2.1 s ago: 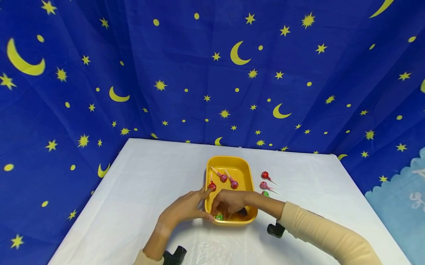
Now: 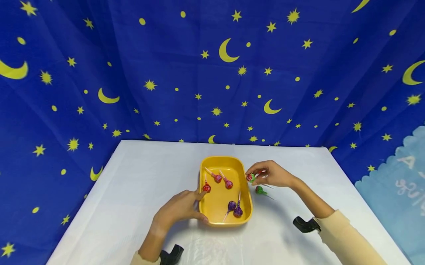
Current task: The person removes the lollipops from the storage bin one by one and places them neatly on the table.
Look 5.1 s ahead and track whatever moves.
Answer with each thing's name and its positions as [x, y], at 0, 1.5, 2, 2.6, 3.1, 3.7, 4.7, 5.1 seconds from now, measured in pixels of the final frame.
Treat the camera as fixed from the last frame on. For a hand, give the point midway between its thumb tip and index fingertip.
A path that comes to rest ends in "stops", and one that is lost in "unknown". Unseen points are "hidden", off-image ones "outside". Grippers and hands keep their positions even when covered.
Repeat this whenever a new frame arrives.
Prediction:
green lollipop: [252, 177] [259, 201] stops
right hand: [247, 180] [256, 204] [255, 204] [256, 199] [252, 189] [239, 185] [222, 201] [221, 206]

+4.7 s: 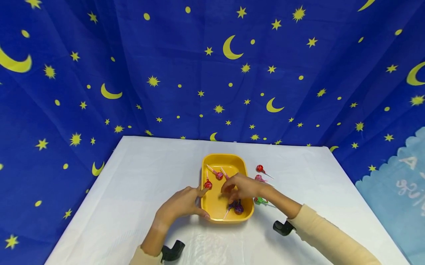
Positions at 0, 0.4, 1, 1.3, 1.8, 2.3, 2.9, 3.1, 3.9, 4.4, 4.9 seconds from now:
purple lollipop: [232, 205] [232, 204] [231, 203] [230, 199] [228, 193] [227, 188] [227, 183] [228, 183] [236, 179] [244, 180] [255, 187]
right hand: [223, 198] [223, 204] [225, 205] [224, 204] [223, 196] [223, 188] [222, 184] [223, 183] [231, 181] [241, 181] [252, 188]

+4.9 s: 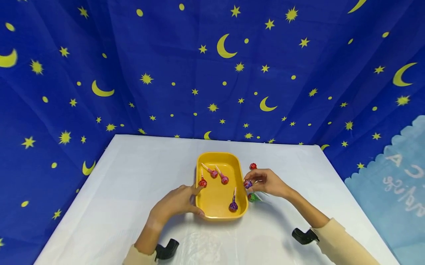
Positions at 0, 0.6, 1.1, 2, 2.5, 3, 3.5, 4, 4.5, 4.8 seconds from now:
purple lollipop: [248, 185] [255, 199] [255, 210] [255, 213] stops
right hand: [246, 186] [252, 202] [251, 213] [250, 217] [251, 216] [250, 208] [243, 193] [227, 190] [225, 202] [225, 207]

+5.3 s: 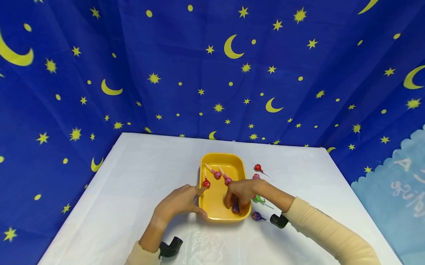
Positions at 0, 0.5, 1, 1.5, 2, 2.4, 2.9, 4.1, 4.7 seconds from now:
purple lollipop: [236, 208] [236, 208] [233, 201] [239, 187] [256, 175] [264, 173] [277, 172] [282, 177] [282, 177]
right hand: [233, 209] [234, 209] [230, 205] [236, 190] [252, 177] [261, 175] [273, 174] [280, 179] [279, 177]

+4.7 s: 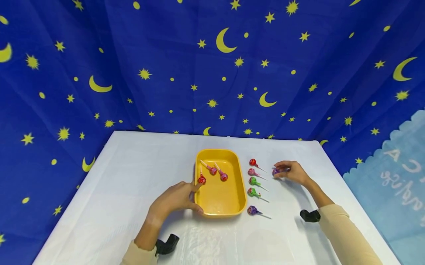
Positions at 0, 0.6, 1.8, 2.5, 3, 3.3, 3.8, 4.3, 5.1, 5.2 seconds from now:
red lollipop: [202, 180] [202, 180] [202, 180] [202, 180] [201, 180] [201, 184] [203, 185] [204, 178] [207, 168] [209, 167]
right hand: [274, 171] [266, 160] [208, 164] [201, 175] [201, 180] [200, 185] [200, 188] [202, 181] [206, 170] [207, 169]

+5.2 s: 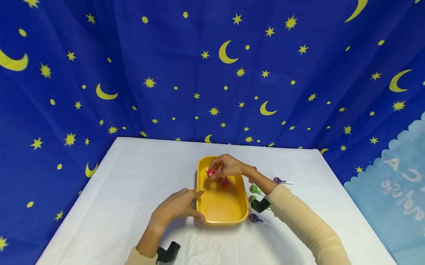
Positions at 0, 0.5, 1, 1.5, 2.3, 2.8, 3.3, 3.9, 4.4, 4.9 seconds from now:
red lollipop: [211, 173] [223, 170] [233, 165] [247, 167] [259, 173] [268, 181] [276, 186] [279, 188] stops
right hand: [209, 175] [221, 172] [231, 167] [244, 169] [256, 176] [266, 183] [274, 187] [277, 189] stops

